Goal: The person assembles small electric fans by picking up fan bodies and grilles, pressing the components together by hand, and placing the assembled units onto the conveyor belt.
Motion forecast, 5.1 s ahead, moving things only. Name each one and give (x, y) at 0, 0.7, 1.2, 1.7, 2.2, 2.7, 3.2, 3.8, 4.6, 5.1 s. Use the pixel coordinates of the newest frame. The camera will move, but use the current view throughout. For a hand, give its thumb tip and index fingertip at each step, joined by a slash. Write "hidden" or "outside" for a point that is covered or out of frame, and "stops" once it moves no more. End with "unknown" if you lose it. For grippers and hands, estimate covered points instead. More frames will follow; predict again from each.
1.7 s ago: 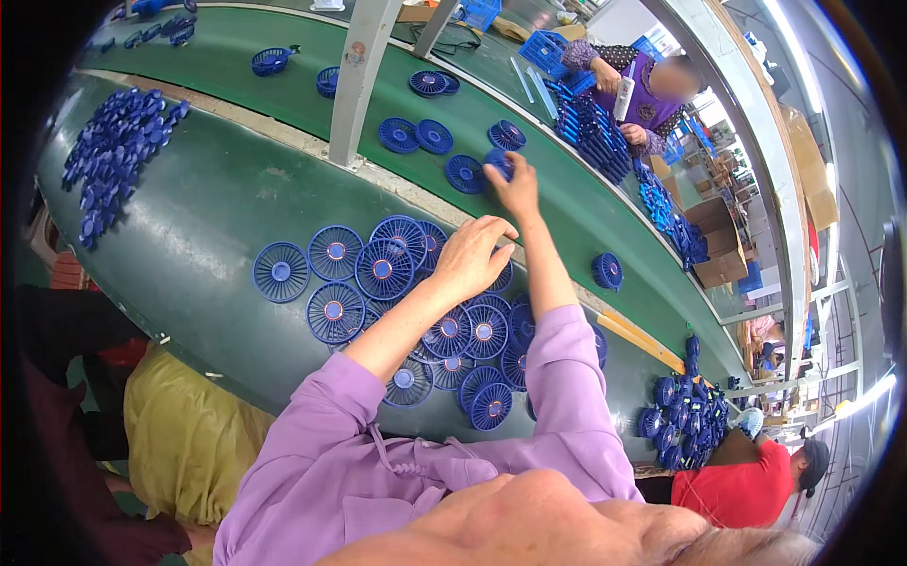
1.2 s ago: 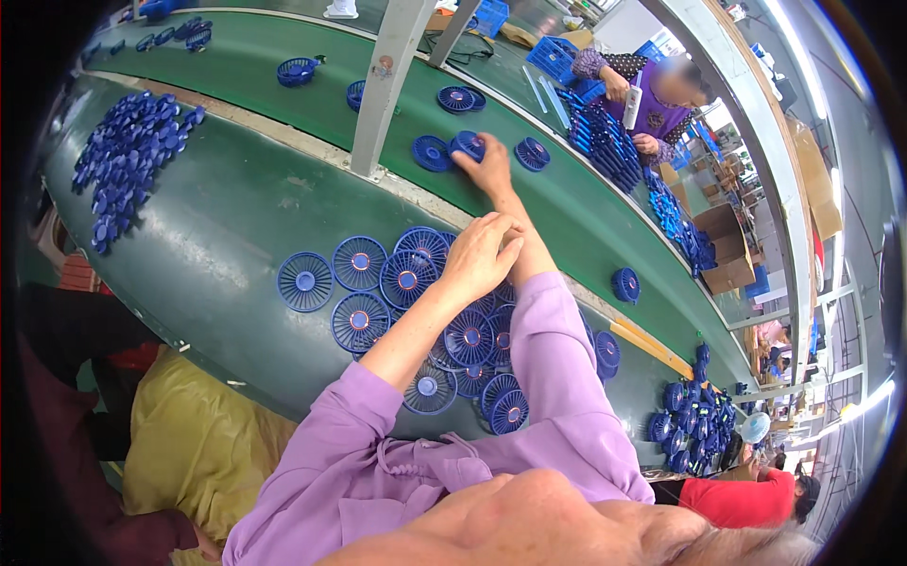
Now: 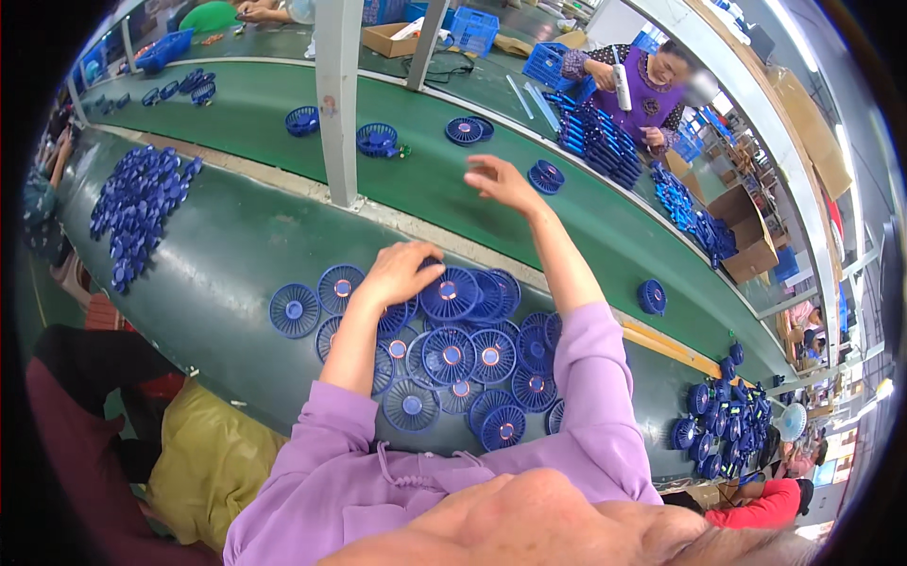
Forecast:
bunch of blue fan grilles: (468, 130) (489, 135) (561, 180) (545, 196) (538, 235) (617, 322) (625, 360) (618, 342) stops
blue fan body: (377, 140) (377, 140) (377, 140) (377, 140) (377, 140) (377, 140) (467, 174) (494, 207) (502, 262) (523, 260)
round blue fan grille: hidden hidden hidden hidden hidden (630, 320) (643, 356) (640, 315) (558, 295) (568, 282)
left hand: (441, 268)/(437, 255) (451, 288)/(446, 266) (451, 286)/(445, 266) (449, 283)/(442, 264) (449, 280)/(442, 262) (451, 268)/(449, 243) (461, 166)/(473, 151) (477, 182)/(477, 180) (444, 209)/(472, 210) (459, 232)/(455, 215)
right hand: (468, 177)/(470, 163) (479, 134)/(505, 117) (560, 176)/(579, 177) (544, 189)/(557, 183) (535, 235)/(534, 222) (620, 326)/(616, 306) (633, 365)/(637, 348) (636, 317)/(640, 292) (451, 289)/(484, 217) (484, 239)/(468, 202)

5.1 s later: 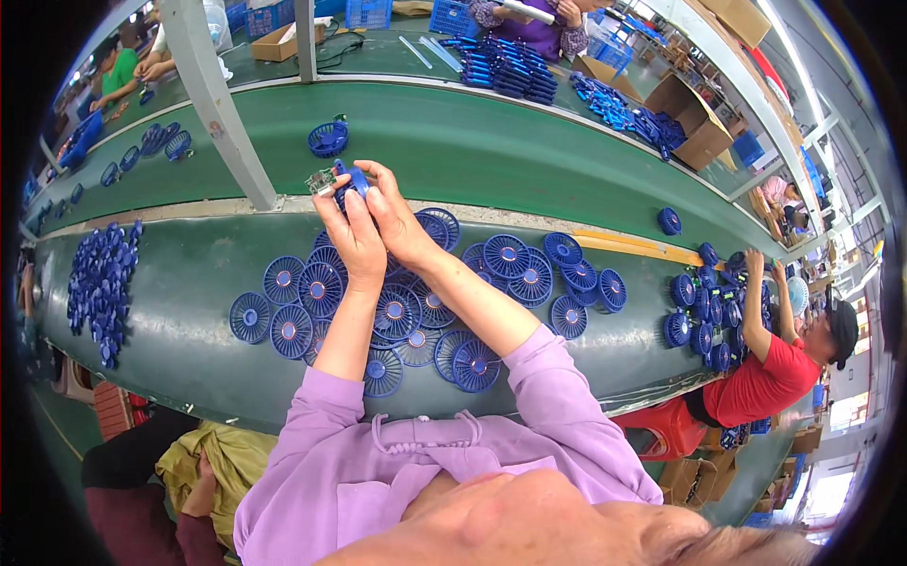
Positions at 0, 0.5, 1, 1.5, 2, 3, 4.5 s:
blue fan body: (351, 187) (497, 164) (531, 172) stops
blue fan body: (329, 137) (351, 136) (358, 143) (386, 161) (404, 222) (373, 222) (348, 211)
round blue fan grille: (360, 184) (498, 164) (531, 171) stops
round blue fan grille: (431, 231) (431, 231) (430, 237) (469, 229) (429, 202) (386, 225) (395, 225)
left hand: (351, 193)/(346, 180) (359, 144)/(341, 125) (346, 145)/(334, 139) (378, 181)/(378, 162) (372, 188)/(401, 191) (360, 199)/(382, 193) (320, 192)/(350, 175)
right hand: (371, 189)/(356, 163) (484, 170)/(507, 147) (426, 243)/(431, 211) (473, 217)/(481, 214) (422, 217)/(444, 211) (371, 257)/(376, 195) (407, 231)/(391, 206)

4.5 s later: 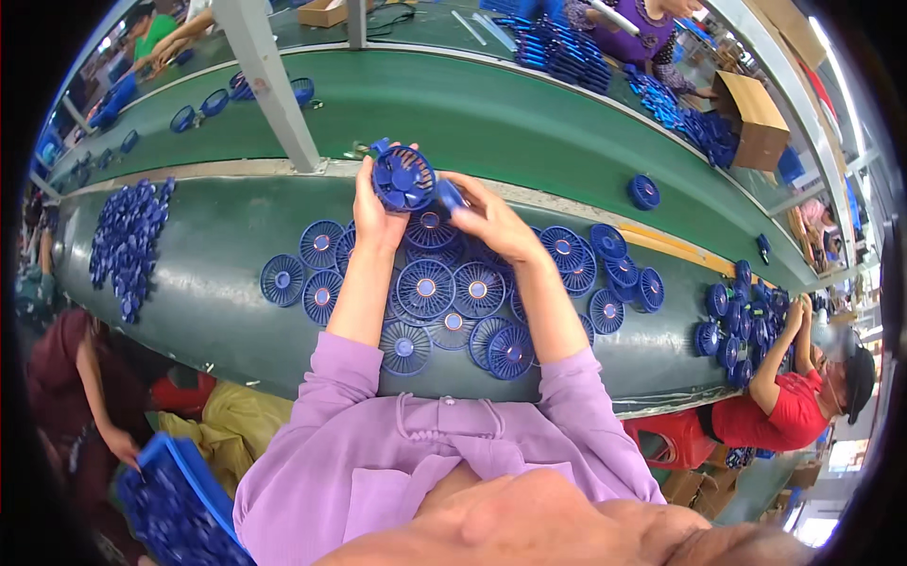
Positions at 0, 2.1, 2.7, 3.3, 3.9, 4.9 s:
round blue fan grille: (449, 197) (430, 226) (430, 218) stops
left hand: (370, 156)/(403, 142) (123, 224)/(130, 217) (290, 378)/(535, 399) (407, 394)/(616, 420) (401, 406)/(617, 396) (435, 355)/(585, 356)
right hand: (460, 205)/(444, 178) (464, 212)/(448, 199) (437, 233)/(432, 190) (426, 248)/(420, 202) stops

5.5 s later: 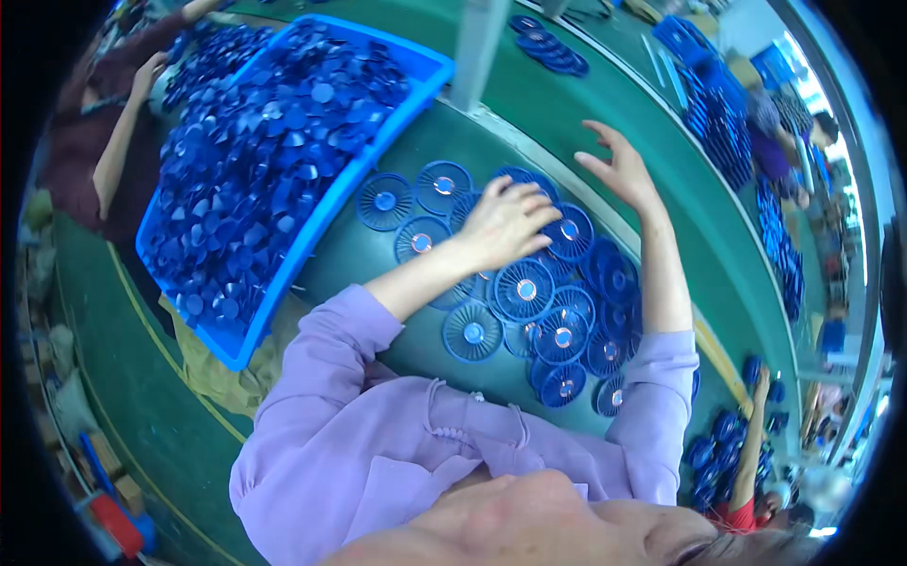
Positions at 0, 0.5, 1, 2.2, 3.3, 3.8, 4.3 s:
bunch of blue fan grilles: (548, 48) (545, 50) (561, 103) (622, 186) (685, 347) (673, 337) (674, 340)
left hand: (544, 241)/(555, 213) (541, 258)/(553, 229) (531, 252)/(550, 222) (593, 202)/(605, 133) (643, 361)/(684, 327) (530, 426)/(580, 414) (550, 412)/(588, 405)
right hand: (576, 155)/(584, 122) (522, 45)/(547, 25) (532, 108)/(542, 89) (663, 157)/(637, 159) (690, 333)/(698, 316) (679, 305)/(695, 292) (700, 318)/(703, 304)

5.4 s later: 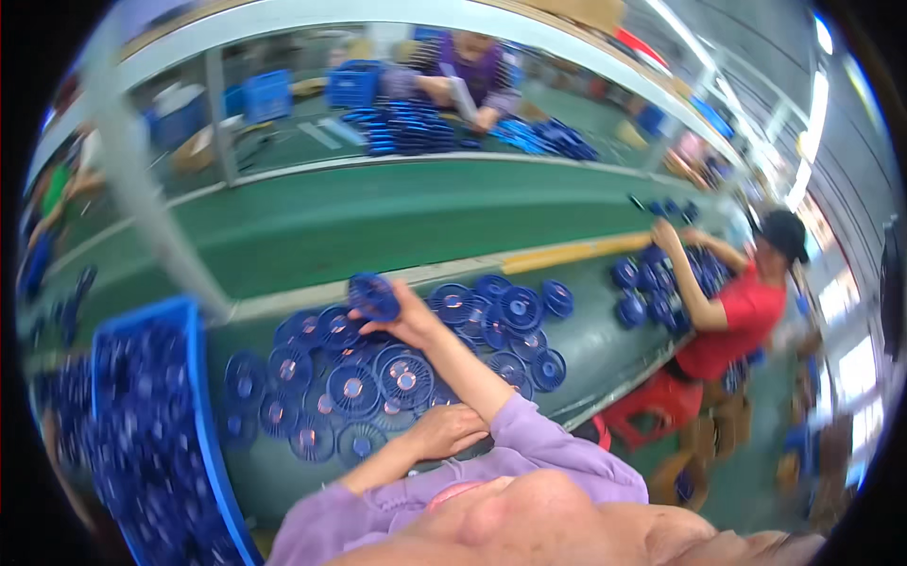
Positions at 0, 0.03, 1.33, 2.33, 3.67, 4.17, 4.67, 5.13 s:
left hand: (486, 437)/(489, 430) (484, 438)/(487, 432) (477, 426)/(481, 400) (480, 411)/(486, 403) stops
right hand: (410, 276)/(372, 277) (403, 278)/(365, 279) (405, 291)/(360, 285) (394, 304)/(358, 290) unknown

